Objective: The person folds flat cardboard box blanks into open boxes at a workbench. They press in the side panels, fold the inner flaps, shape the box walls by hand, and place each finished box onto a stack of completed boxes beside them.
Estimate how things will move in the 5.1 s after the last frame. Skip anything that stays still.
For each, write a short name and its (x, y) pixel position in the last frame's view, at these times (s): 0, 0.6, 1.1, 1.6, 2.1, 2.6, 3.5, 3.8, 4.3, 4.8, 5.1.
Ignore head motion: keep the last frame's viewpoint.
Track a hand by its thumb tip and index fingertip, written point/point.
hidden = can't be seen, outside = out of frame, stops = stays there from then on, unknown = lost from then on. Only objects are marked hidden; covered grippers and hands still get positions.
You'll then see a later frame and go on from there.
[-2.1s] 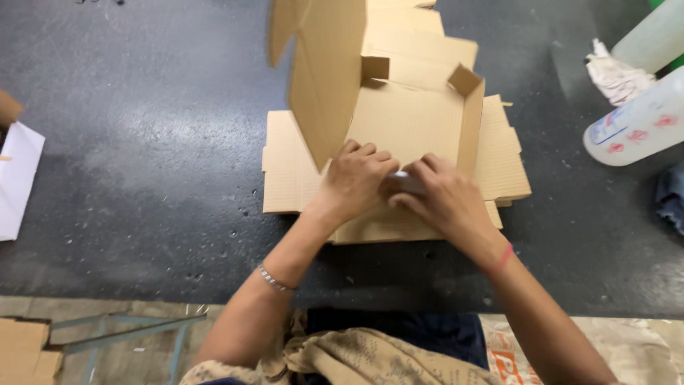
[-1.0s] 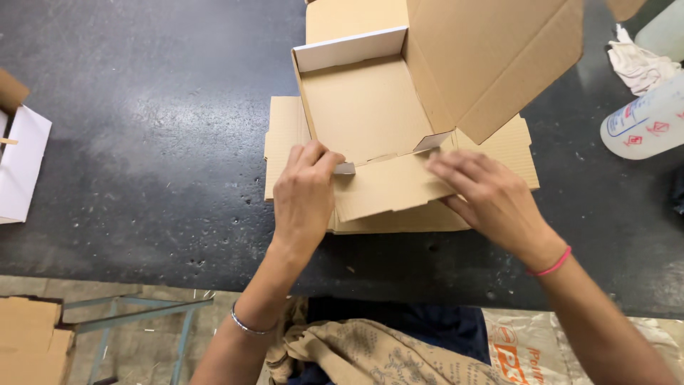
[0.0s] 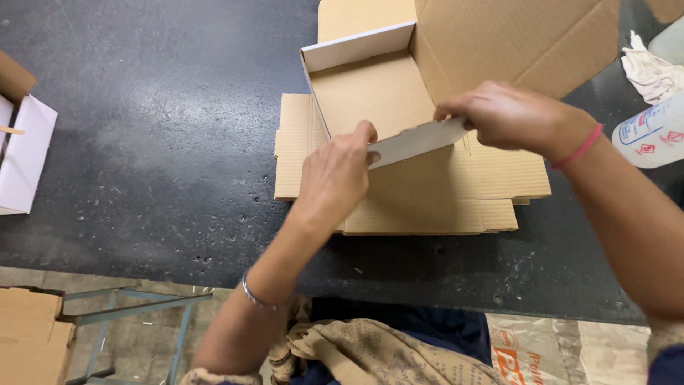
brown and white cardboard box: (372, 98) (376, 87) (374, 99) (371, 100) (374, 100) (91, 89) hidden hidden hidden hidden hidden
brown and white cardboard box: (411, 187) (411, 187) (411, 187) (411, 187) (411, 187) (411, 187) (411, 187) (415, 137) (418, 128) (404, 136) (405, 132)
left hand: (377, 153)/(368, 145) (366, 144)/(354, 121) (396, 160)/(383, 146) (410, 148)/(387, 152) (405, 148)/(401, 145) (168, 190)/(174, 158) (211, 138)/(184, 115) (307, 197)/(273, 177) (283, 189)/(266, 169) (332, 181)/(323, 150) (413, 191)/(382, 141)
right hand: (480, 125)/(441, 117) (465, 108)/(421, 113) (421, 160)/(419, 132) (403, 157)/(418, 141) (428, 155)/(427, 134) (402, 230)/(390, 207) (528, 175)/(548, 154) (532, 178)/(557, 165) (569, 168)/(574, 144) (502, 178)/(504, 154) (415, 194)/(452, 140)

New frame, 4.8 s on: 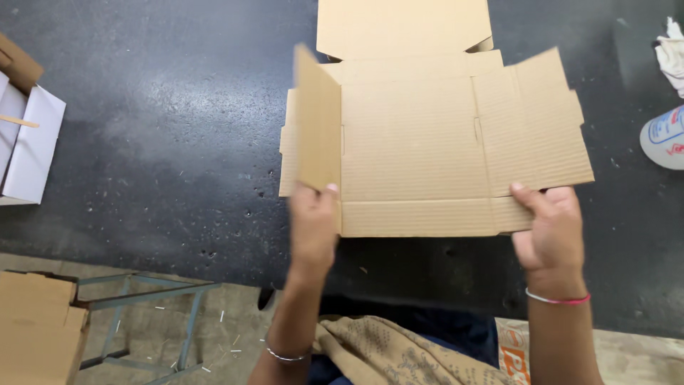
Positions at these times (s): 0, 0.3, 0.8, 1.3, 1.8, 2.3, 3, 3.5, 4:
brown and white cardboard box: (411, 137) (413, 134) (419, 149) (426, 152) (418, 153) (408, 150) (397, 148) (408, 161) (403, 160)
left hand: (335, 182)/(326, 150) (420, 195)/(388, 141) (374, 137)/(367, 127) (351, 94)/(336, 83) (377, 98)/(375, 82) (342, 46)/(354, 85) (327, 42)/(343, 61) (351, 253)/(328, 241) (342, 231)/(355, 194)
right hand: (517, 183)/(521, 157) (421, 199)/(464, 141) (493, 132)/(470, 125) (488, 100)/(482, 91) (457, 100)/(458, 83) (477, 57)/(457, 73) (470, 74)/(469, 76) (466, 263)/(477, 251) (433, 285)/(437, 255)

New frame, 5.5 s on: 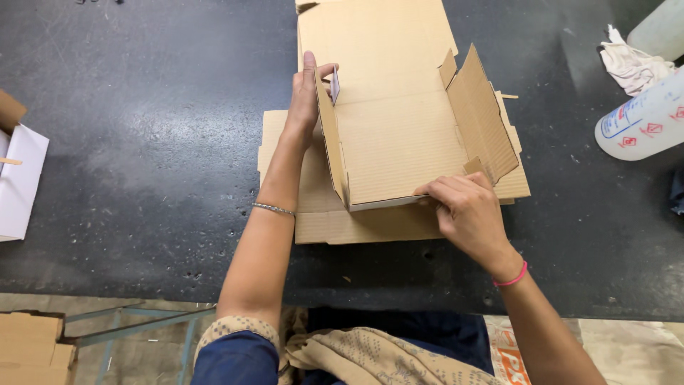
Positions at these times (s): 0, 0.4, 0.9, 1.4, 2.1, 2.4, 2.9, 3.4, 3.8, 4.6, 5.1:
brown and white cardboard box: (401, 144) (399, 145) (400, 144) (410, 144) (400, 143) (398, 143) (398, 143) (398, 143) (397, 144) (390, 142) (382, 148)
left hand: (309, 53)/(336, 68) (310, 70)/(325, 84) (330, 97)/(321, 91) (364, 123)/(334, 95) (334, 131)/(318, 99) (329, 143)/(312, 94) (341, 154)/(323, 94) (482, 182)/(467, 83) (477, 180)/(460, 94) (462, 161)/(452, 97) (410, 131)/(398, 86)
right hand: (441, 202)/(421, 193) (439, 199)/(423, 190) (406, 212)/(364, 189) (405, 213)/(395, 210) (366, 211)/(377, 199) (362, 212)/(373, 197) (374, 215)/(378, 193) (498, 140)/(507, 112) (519, 144)/(521, 120) (470, 130)/(472, 110) (431, 161)/(462, 122)

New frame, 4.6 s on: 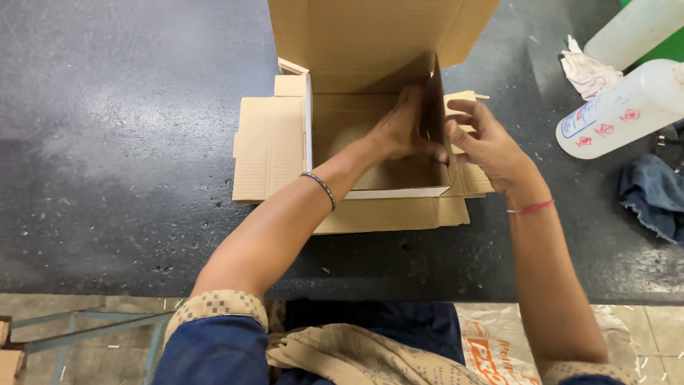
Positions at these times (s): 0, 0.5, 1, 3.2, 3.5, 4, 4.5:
brown and white cardboard box: (369, 137) (361, 143) (373, 166) (42, 172) stops
brown and white cardboard box: (379, 214) (379, 214) (379, 214) (379, 214) (379, 214) (350, 137) (346, 147)
left hand: (438, 157)/(428, 96) (388, 127)/(377, 83) (408, 116)/(424, 110) (3, 218)/outside (220, 180)/(198, 162) (235, 182)/(218, 169) (260, 192)/(264, 179)
right hand: (445, 125)/(447, 108) (408, 156)/(437, 119) (416, 148)/(429, 127) unknown

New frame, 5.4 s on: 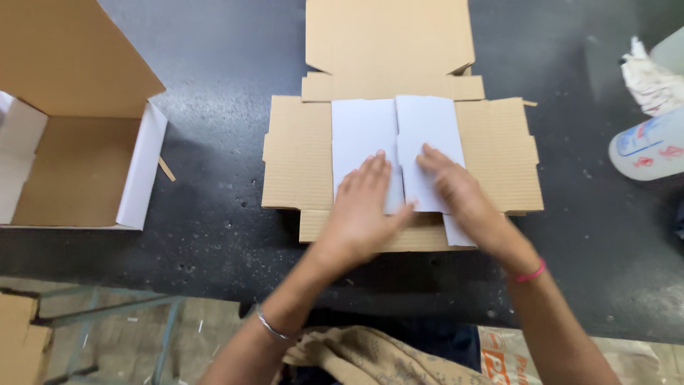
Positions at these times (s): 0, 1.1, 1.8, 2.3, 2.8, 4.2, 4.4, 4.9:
brown and white cardboard box: (398, 155) (405, 162) (404, 157) (406, 166) (404, 165) (418, 144) stops
left hand: (403, 199)/(376, 153) (365, 113)/(364, 84) (346, 57)/(351, 81) (318, 240)/(300, 229) (342, 250)/(358, 210) (334, 52)/(359, 66) (332, 57)/(356, 78) (337, 87)/(320, 65)
right hand: (439, 180)/(428, 151) (421, 122)/(434, 98) (512, 56)/(472, 96) (529, 239)/(525, 245) (430, 280)/(430, 257) (462, 205)/(442, 196) (462, 205)/(441, 196) (431, 216)/(386, 193)

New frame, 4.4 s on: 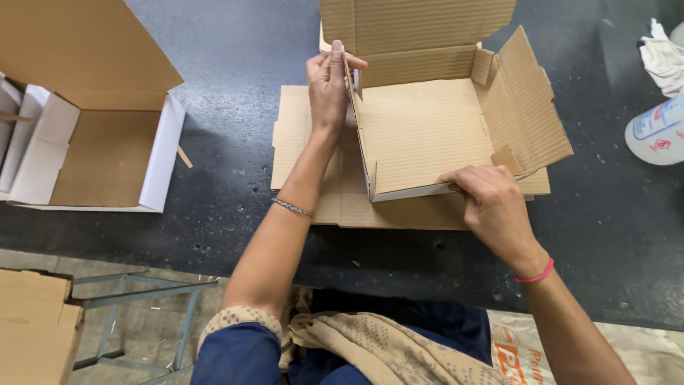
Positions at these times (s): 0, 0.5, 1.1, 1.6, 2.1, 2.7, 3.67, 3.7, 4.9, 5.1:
brown and white cardboard box: (422, 132) (419, 130) (425, 130) (413, 132) (403, 129) (415, 135) (408, 136) (408, 136) (396, 141) (408, 145)
left hand: (337, 48)/(362, 68) (342, 75)/(327, 56) (379, 105)/(344, 81) (348, 106)/(332, 84) (334, 122)/(320, 73) (398, 136)/(379, 56) (488, 177)/(475, 83) (488, 177)/(475, 84) (422, 119)/(430, 89) (466, 110)/(489, 90)
right hand: (467, 189)/(445, 180) (435, 199)/(390, 177) (418, 194)/(413, 183) (407, 194)/(407, 188) (385, 190)/(385, 186) (415, 192)/(408, 170) (513, 134)/(515, 118) (513, 134)/(515, 117) (451, 142)/(475, 128) (461, 145)/(487, 118)

